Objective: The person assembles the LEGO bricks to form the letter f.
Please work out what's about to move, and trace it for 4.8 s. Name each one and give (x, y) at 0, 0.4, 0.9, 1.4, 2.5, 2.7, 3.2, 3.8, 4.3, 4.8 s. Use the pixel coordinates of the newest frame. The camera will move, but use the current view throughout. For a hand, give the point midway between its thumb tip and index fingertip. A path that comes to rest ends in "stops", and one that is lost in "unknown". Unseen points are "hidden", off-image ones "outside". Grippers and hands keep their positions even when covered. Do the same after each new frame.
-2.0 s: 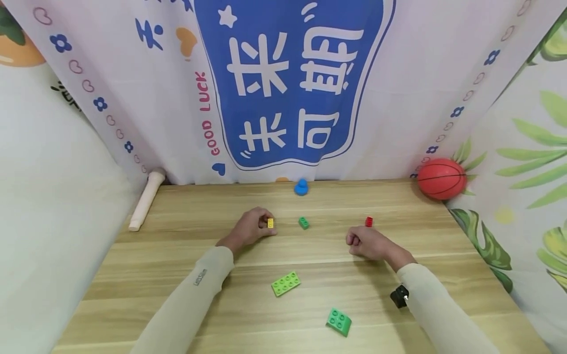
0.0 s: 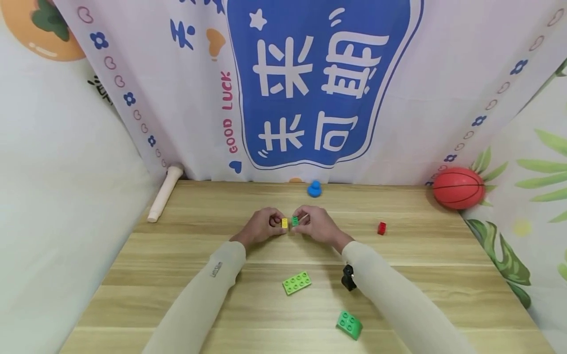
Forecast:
small green brick: (295, 221) (287, 219) (285, 220) (284, 221) (284, 223) stops
lime green flat plate brick: (297, 283) (297, 283) (297, 283) (297, 283) (297, 283) (297, 283) (297, 283) (295, 283) (296, 263) (299, 214)
right hand: (286, 223) (277, 223) (275, 223) (274, 224) (274, 227) (275, 227) (282, 266) (284, 289) (286, 268) (287, 217)

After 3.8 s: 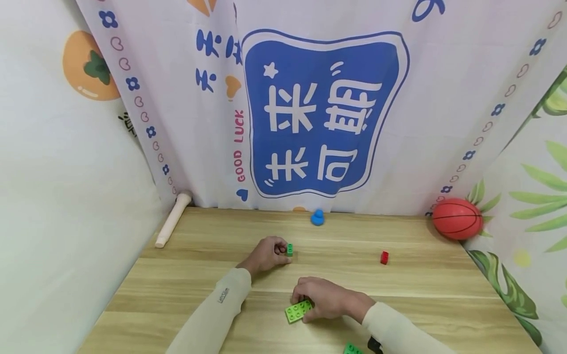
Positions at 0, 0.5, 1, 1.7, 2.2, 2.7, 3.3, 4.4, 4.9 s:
lime green flat plate brick: (299, 311) (300, 289) (303, 239) (294, 245) stops
right hand: (289, 313) (291, 291) (292, 240) (283, 247) stops

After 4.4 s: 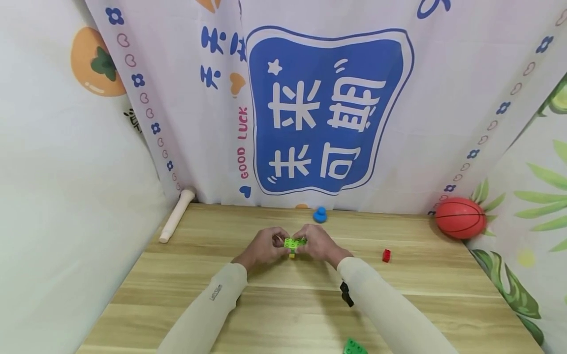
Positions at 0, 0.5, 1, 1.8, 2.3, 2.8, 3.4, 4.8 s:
small red brick: (386, 256) (386, 256) (386, 256) (386, 256) (386, 256) (386, 256) (387, 258) (304, 236)
right hand: (286, 245) (286, 245) (286, 245) (299, 244) (357, 243) (372, 258) (373, 259) (295, 238)

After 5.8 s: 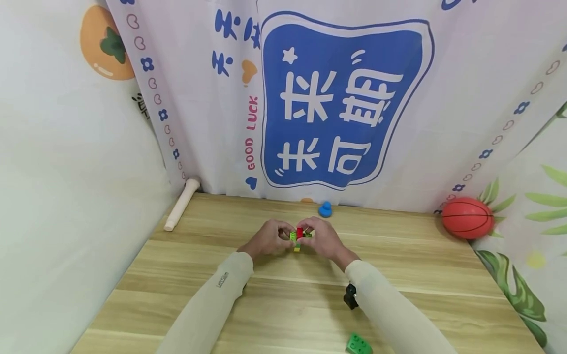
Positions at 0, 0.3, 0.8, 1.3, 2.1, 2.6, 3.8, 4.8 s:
right hand: (289, 235) (288, 236) (288, 235) (288, 235) (288, 235) (288, 235) (317, 254) (344, 349)

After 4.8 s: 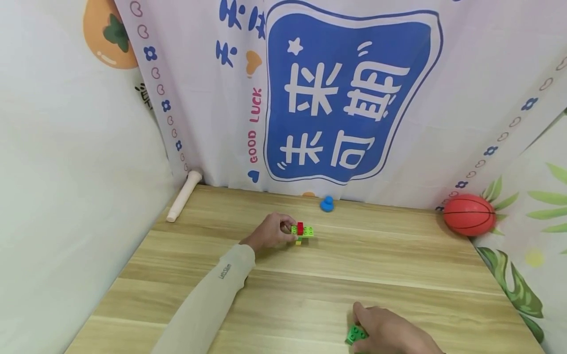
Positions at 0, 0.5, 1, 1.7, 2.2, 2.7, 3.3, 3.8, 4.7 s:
wide green curved brick: (357, 335) (357, 335) (352, 288) (320, 220) (309, 222) (306, 223) (307, 223) (307, 224) (312, 224)
right hand: (344, 341) (347, 340) (341, 295) (310, 222) (298, 221) (294, 224) (295, 225) (296, 224) (309, 238)

